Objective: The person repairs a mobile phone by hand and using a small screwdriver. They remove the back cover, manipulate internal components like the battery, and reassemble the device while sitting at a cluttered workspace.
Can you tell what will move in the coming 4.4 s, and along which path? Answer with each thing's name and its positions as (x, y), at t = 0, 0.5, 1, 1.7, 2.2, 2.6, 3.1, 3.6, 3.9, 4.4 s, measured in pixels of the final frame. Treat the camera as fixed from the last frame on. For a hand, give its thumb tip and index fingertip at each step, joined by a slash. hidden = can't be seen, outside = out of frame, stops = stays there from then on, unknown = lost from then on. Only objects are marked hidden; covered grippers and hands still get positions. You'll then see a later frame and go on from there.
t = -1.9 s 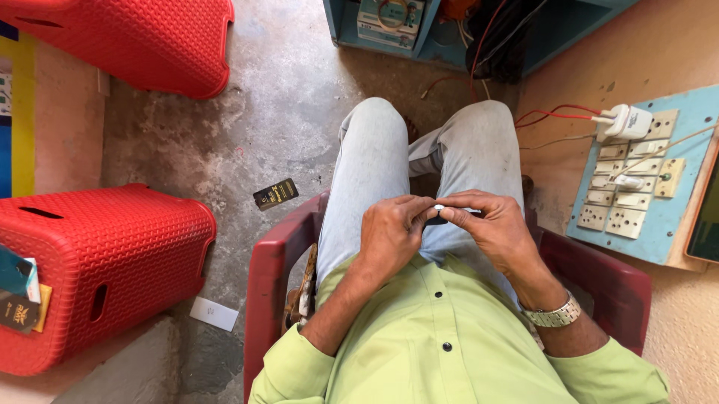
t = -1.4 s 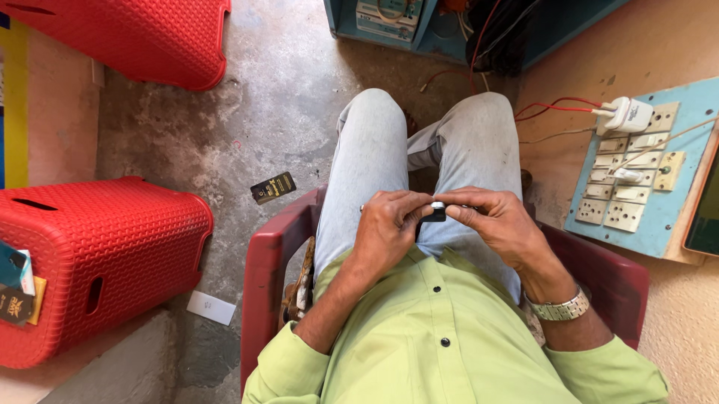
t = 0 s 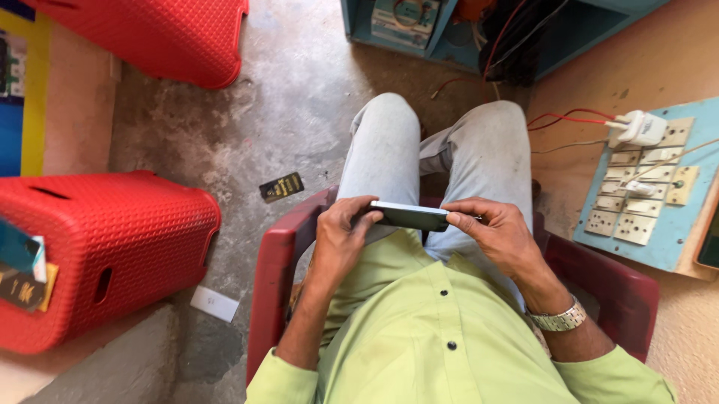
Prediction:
black smartphone with silver edges: (410, 217) (407, 219) (406, 223) (402, 222) (406, 220) (407, 221) (407, 217) (436, 207) (433, 211) (427, 219)
left hand: (379, 213)/(372, 194) (374, 205)/(376, 192) (401, 211)/(388, 204) (396, 208)/(386, 201) (383, 197)/(380, 187) (382, 195)/(381, 187) (389, 194)/(385, 185) (411, 220)/(429, 198) (415, 226)/(418, 202) (425, 232)/(427, 204)
right hand: (453, 218)/(445, 211) (446, 221)/(437, 214) (453, 228)/(446, 220) (450, 234)/(444, 223) (449, 244)/(443, 222) (447, 245)/(442, 223) (458, 225)/(446, 210) (483, 182)/(463, 189) (473, 221)/(476, 194) (460, 219)/(461, 203)

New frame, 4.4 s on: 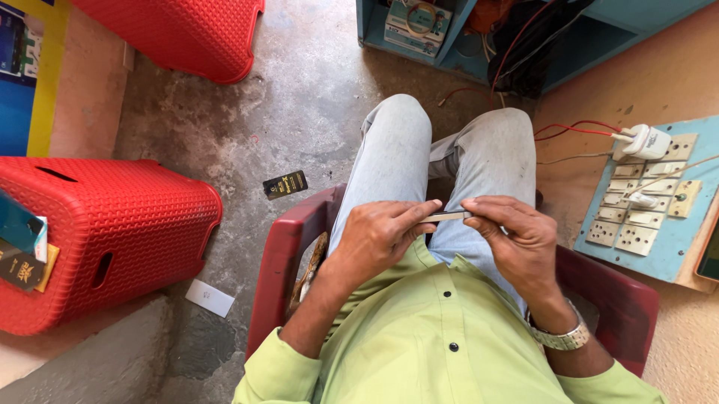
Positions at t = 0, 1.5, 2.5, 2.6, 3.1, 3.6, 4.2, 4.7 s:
black smartphone with silver edges: (436, 217) (429, 219) (431, 227) (433, 228) (436, 231) (445, 235) (432, 212) (421, 226)
left hand: (433, 229)/(437, 201) (412, 233)/(409, 209) (430, 241)/(428, 222) (430, 242)/(428, 223) (432, 247)/(428, 227) (435, 252)/(435, 227) (438, 242)/(436, 226) (413, 219)/(418, 211)
right hand: (468, 219)/(469, 203) (455, 224)/(454, 209) (455, 234)/(451, 220) (455, 235)/(451, 221) (455, 240)/(452, 225) (462, 246)/(468, 227) (457, 224)/(454, 184) (446, 230)/(438, 211)

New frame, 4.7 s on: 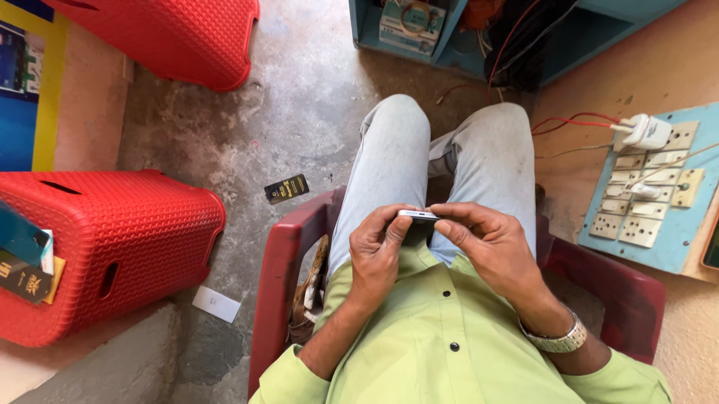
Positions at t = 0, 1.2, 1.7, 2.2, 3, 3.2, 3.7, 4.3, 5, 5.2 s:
black smartphone with silver edges: (417, 224) (417, 223) (416, 224) (417, 225) (415, 228) (415, 230) (417, 231) (422, 223) (435, 218) (437, 218)
left hand: (408, 218)/(413, 209) (409, 225)/(409, 215) (406, 231)/(410, 214) (403, 233)/(411, 216) (406, 235)/(410, 217) (409, 235)/(415, 219) (412, 234)/(417, 220) (414, 230)/(419, 214) (430, 222)/(434, 209) (430, 222)/(436, 211)
right hand: (442, 228)/(433, 208) (428, 227)/(423, 217) (426, 229)/(425, 218) (422, 231)/(420, 216) (420, 234)/(418, 218) (420, 236)/(418, 220) (422, 236)/(422, 222) (428, 228)/(426, 215) (440, 221)/(437, 210) (440, 222)/(438, 211)

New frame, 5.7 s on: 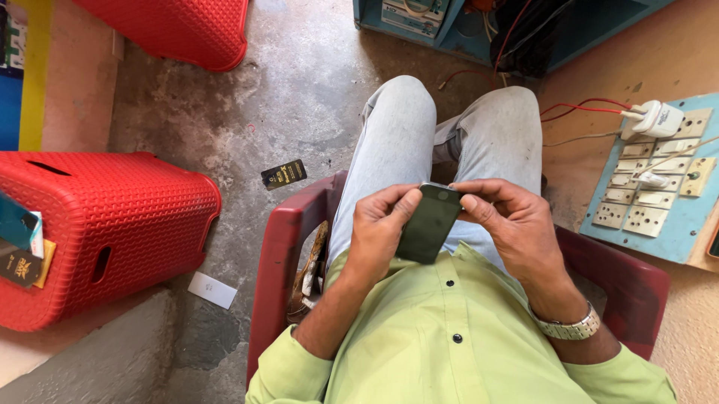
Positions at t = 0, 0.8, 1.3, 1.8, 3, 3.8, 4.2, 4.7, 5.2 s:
black smartphone with silver edges: (428, 223) (440, 226) (443, 220) (443, 216) (425, 211) (432, 223) (435, 223) (421, 214) (422, 216)
left hand: (418, 195)/(428, 190) (417, 223)/(430, 209) (423, 228)/(431, 210) (428, 226)/(431, 207) (440, 240)/(415, 178) (435, 257)/(426, 193) (435, 249)/(425, 193) (433, 234)/(417, 196) (434, 236)/(418, 198)
right hand: (468, 200)/(458, 187) (472, 225)/(462, 209) (473, 221)/(462, 205) (472, 213)/(457, 202) (448, 238)/(443, 208) (443, 262)/(441, 201) (446, 252)/(441, 204) (441, 220)/(432, 204) (436, 221)/(428, 201)

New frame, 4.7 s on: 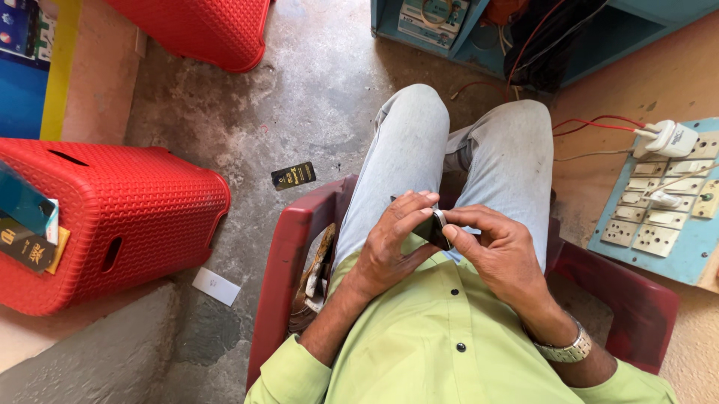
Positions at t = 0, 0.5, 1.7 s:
black smartphone with silver edges: (430, 226) (431, 229) (455, 226)
left hand: (442, 247)/(428, 208) (442, 248)/(429, 210) (450, 222)/(451, 209)
right hand: (450, 233)/(441, 216) (445, 233)/(438, 214) (466, 226)/(461, 215)

